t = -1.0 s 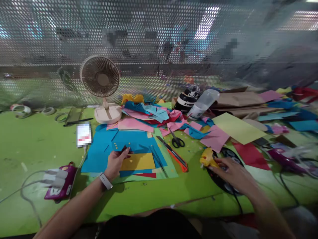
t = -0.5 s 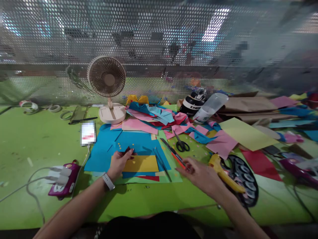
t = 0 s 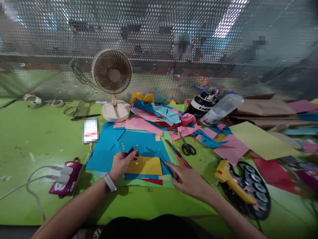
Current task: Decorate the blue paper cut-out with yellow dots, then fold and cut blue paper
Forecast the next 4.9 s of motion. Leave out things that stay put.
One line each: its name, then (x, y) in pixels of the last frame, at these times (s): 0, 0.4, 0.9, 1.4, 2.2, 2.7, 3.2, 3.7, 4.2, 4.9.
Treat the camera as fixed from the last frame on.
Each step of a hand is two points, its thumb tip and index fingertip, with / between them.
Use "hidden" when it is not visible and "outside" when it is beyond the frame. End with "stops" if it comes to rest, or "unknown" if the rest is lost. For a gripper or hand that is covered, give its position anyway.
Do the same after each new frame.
metal tweezers: (166, 164) (172, 163) (183, 157) (176, 153) (182, 150) (174, 154) (174, 154) (172, 154) (167, 158) (163, 163)
right hand: (175, 178)/(165, 163) (178, 170)/(171, 170) (180, 159)/(177, 156) (168, 152)/(168, 155) (175, 147)/(172, 148) (168, 154)/(167, 154) (166, 153)/(165, 153) (164, 154)/(163, 154) (158, 159)/(157, 158) (154, 164)/(152, 163)

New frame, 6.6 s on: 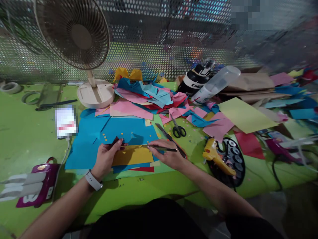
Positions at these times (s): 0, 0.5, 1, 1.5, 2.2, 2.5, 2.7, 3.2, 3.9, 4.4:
metal tweezers: (158, 148) (159, 149) (159, 148) (159, 151) (165, 142) (159, 140) (159, 140) (160, 140) (160, 141) (159, 147)
right hand: (150, 148)/(146, 147) (150, 149)/(147, 148) (150, 150)/(147, 149) (150, 152)/(146, 151) (154, 142)/(153, 140) (149, 141)/(148, 139) (148, 141)/(148, 140) (149, 142)/(149, 141) (150, 143)/(149, 143) (149, 148)/(146, 147)

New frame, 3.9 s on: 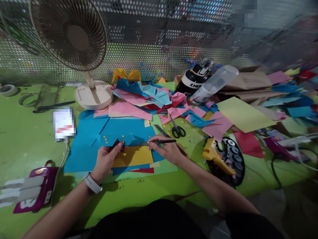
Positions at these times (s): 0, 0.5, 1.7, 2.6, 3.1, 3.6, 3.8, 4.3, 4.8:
metal tweezers: (160, 142) (158, 148) (149, 143) (164, 134) (163, 140) (161, 131) (161, 130) (160, 130) (153, 131)
right hand: (150, 144)/(149, 144) (148, 149)/(145, 148) (138, 143)/(135, 141) (152, 134)/(152, 132) (153, 142)/(150, 139) (151, 136)/(150, 134) (151, 136)/(149, 135) (150, 135)/(149, 135) (144, 132)/(146, 131)

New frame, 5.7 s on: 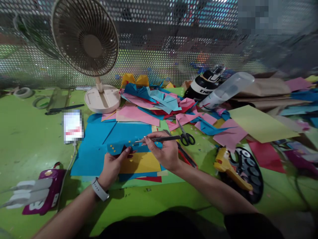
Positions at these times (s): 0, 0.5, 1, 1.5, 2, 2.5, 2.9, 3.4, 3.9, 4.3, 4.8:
metal tweezers: (158, 139) (161, 137) (178, 137) (159, 138) (161, 151) (170, 150) (170, 153) (172, 154) (175, 149) (161, 140) (155, 138)
tiny yellow paper dot: hidden hidden hidden hidden hidden hidden (155, 150) (155, 150) (153, 149) (135, 145) (132, 144)
right hand: (146, 139)/(148, 138) (149, 138)/(151, 134) (167, 137)/(169, 136) (150, 140)/(151, 139) (152, 154)/(151, 152) (161, 152)/(160, 151) (161, 154)/(158, 153) (161, 154)/(159, 154) (165, 150)/(163, 149) (150, 143)/(150, 142) (145, 140)/(144, 141)

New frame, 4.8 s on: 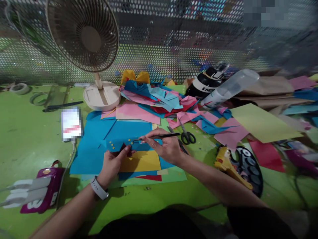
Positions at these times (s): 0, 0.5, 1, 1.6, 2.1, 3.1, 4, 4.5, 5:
metal tweezers: (156, 137) (155, 138) (154, 138) (153, 139) (154, 139) (158, 141) (162, 146) (161, 154) (162, 147)
right hand: (145, 139)/(145, 139) (142, 142)/(140, 143) (140, 143)/(139, 144) (140, 145)/(139, 145) (141, 144)/(140, 144) (146, 145)/(144, 143) (148, 148)/(147, 146) (149, 154)/(146, 152) (150, 149)/(148, 147)

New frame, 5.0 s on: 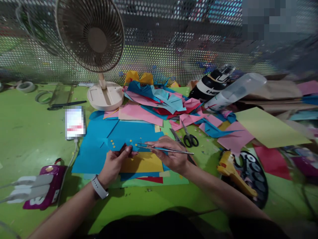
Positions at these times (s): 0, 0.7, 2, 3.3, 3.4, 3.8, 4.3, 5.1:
metal tweezers: (165, 149) (166, 151) (171, 139) (157, 145) (158, 144) (159, 140) stops
left hand: (132, 148)/(133, 150) (132, 150)/(131, 151) (133, 148)/(129, 148) (130, 146)/(127, 144) stops
right hand: (153, 150)/(151, 148) (153, 151)/(153, 150) (160, 140)/(161, 137) (149, 144)/(146, 144) (149, 144)/(147, 144) (151, 142)/(149, 141) stops

